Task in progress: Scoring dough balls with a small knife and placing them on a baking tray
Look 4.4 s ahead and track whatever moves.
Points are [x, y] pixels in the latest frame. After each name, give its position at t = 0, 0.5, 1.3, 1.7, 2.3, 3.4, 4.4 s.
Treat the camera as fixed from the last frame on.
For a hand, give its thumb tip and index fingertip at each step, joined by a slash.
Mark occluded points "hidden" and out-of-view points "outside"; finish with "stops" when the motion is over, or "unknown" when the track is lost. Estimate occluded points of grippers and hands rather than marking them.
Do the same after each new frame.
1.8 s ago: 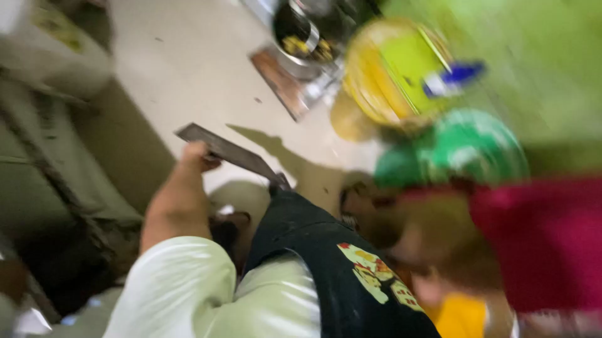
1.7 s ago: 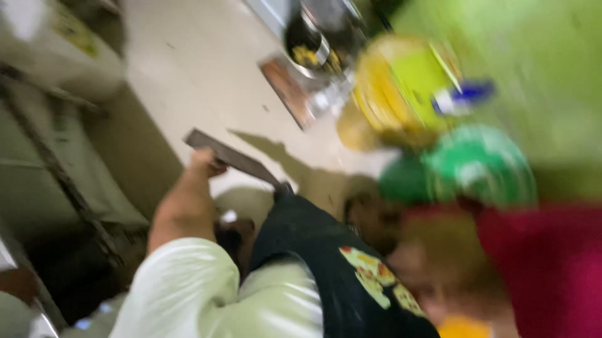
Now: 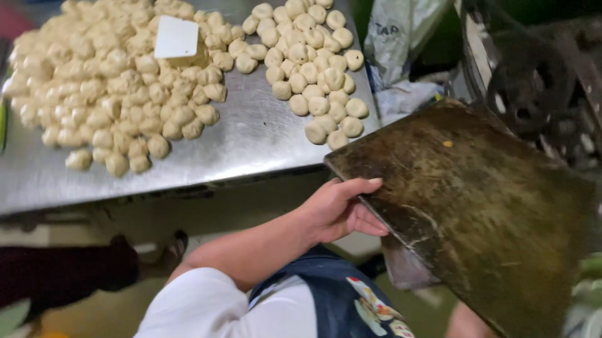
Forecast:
dark metal baking tray: [466, 211] [463, 173] [427, 193] [492, 143] [503, 83] [533, 65] hidden
left hand: [378, 186]/[382, 190] [414, 193]/[407, 197] [419, 218]/[415, 226] [443, 227]/[442, 222] [334, 276]/[332, 282] [324, 274]/[316, 276] [215, 252]/[194, 242]

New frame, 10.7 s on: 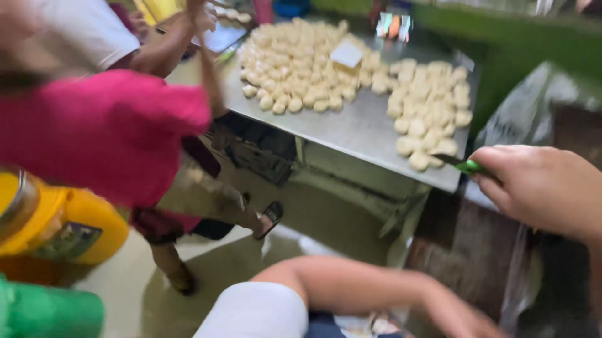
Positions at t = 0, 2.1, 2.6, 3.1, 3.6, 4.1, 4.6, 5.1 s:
small green-handled knife: [461, 164] hidden [481, 217] [424, 124] [427, 131] [427, 131] [420, 122] [425, 136]
round dough ball: hidden [414, 57] [371, 105] [344, 128] [345, 146] [342, 135] [342, 140] [342, 133]
left hand: outside [412, 57]/[410, 52] [368, 108]/[370, 102] [341, 139]/[346, 130] [341, 144]/[346, 138] [334, 155]/[342, 129] [337, 144]/[340, 135] [345, 134]/[347, 127]
right hand: [475, 181]/[484, 176] [424, 302]/[430, 304] [478, 212]/[484, 209] [419, 133]/[423, 116] [347, 150]/[349, 143] [349, 146]/[344, 137] [414, 136]/[421, 121] [428, 146]/[436, 141]

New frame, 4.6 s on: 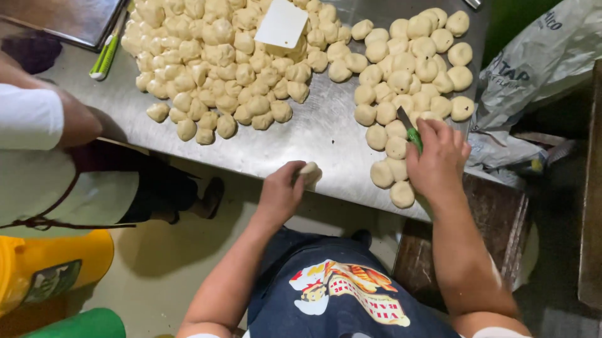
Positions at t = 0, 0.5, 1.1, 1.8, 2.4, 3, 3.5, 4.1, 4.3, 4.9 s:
small green-handled knife: [412, 134] [419, 137] [423, 154] [405, 183] [307, 228] [335, 307] outside outside outside [495, 260]
round dough ball: [308, 171] [314, 163] [310, 127] [327, 159] [271, 188] [273, 245] [423, 332] [601, 294] [593, 286] hidden
left hand: [303, 178]/[304, 164] [310, 164]/[312, 148] [301, 130]/[301, 124] [329, 167]/[319, 150] [243, 200]/[243, 178] [263, 276]/[269, 243] outside/[448, 336] outside [598, 269]/outside [424, 145]/[429, 138]
right hand: [405, 151]/[413, 127] [424, 151]/[434, 141] [423, 172]/[432, 148] [411, 185]/[405, 177] [321, 234]/[300, 215] [349, 298]/[328, 288] outside outside outside [496, 262]/[489, 239]

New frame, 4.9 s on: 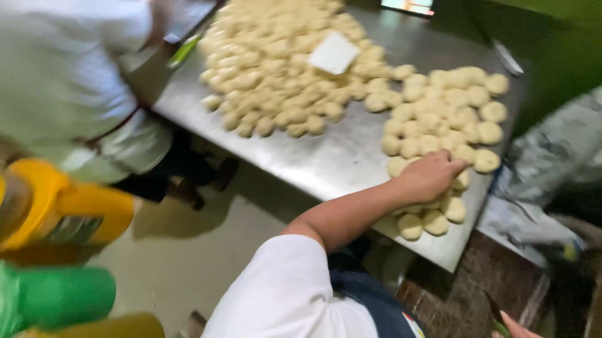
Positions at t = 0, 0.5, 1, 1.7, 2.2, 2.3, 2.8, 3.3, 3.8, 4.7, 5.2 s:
small green-handled knife: [499, 321] [435, 312] [358, 258] [382, 261] [420, 301] [391, 299] [371, 257] outside outside [407, 215] [455, 247]
round dough ball: hidden [352, 218] [329, 211] [312, 212] [336, 264] [341, 267] [303, 217] [445, 291] hidden hidden hidden
round dough ball: hidden hidden hidden hidden hidden hidden hidden hidden hidden [370, 151] [374, 180]
left hand: [444, 179]/[451, 174] [354, 214]/[352, 204] [323, 215]/[336, 200] [311, 217]/[318, 195] [338, 266]/[353, 244] [339, 270]/[357, 243] [298, 223]/[312, 200] [448, 294]/[468, 291] outside [367, 156]/[368, 149] [368, 184]/[374, 166]
right hand: [499, 324]/[496, 298] [434, 316]/[428, 295] [361, 264]/[357, 247] [393, 267]/[380, 254] [427, 301]/[409, 291] [401, 293]/[381, 284] [385, 265]/[368, 246] outside outside [415, 225]/[410, 208] [466, 253]/[458, 234]

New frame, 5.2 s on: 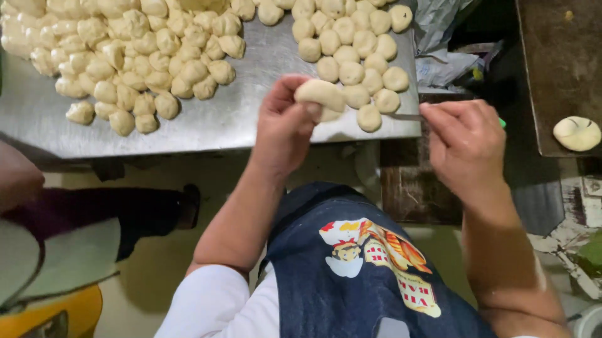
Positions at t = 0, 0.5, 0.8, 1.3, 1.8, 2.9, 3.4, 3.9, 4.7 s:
small green-handled knife: [423, 118] [440, 128] [413, 140] [370, 144] hidden [440, 184] [412, 122] [405, 141] [344, 177]
round dough ball: [321, 99] [338, 140] [304, 151] [267, 136] [488, 155] hidden hidden hidden hidden
round dough ball: [369, 117] [369, 117] [369, 117] [369, 117] hidden [371, 126] [314, 126] [340, 153] [227, 175]
left hand: [317, 106]/[312, 84] [347, 143]/[343, 118] [310, 153]/[308, 129] [272, 145]/[275, 117] [483, 160]/[505, 140] [368, 128]/[360, 121] [318, 119]/[318, 113] [340, 151]/[332, 135] [238, 178]/[229, 157]
right hand: [435, 118]/[421, 105] [445, 127]/[432, 126] [416, 137]/[402, 134] [386, 144]/[368, 135] [508, 205]/[498, 192] [439, 187]/[433, 176] [405, 122]/[394, 107] [411, 144]/[400, 135] [349, 171]/[328, 166]

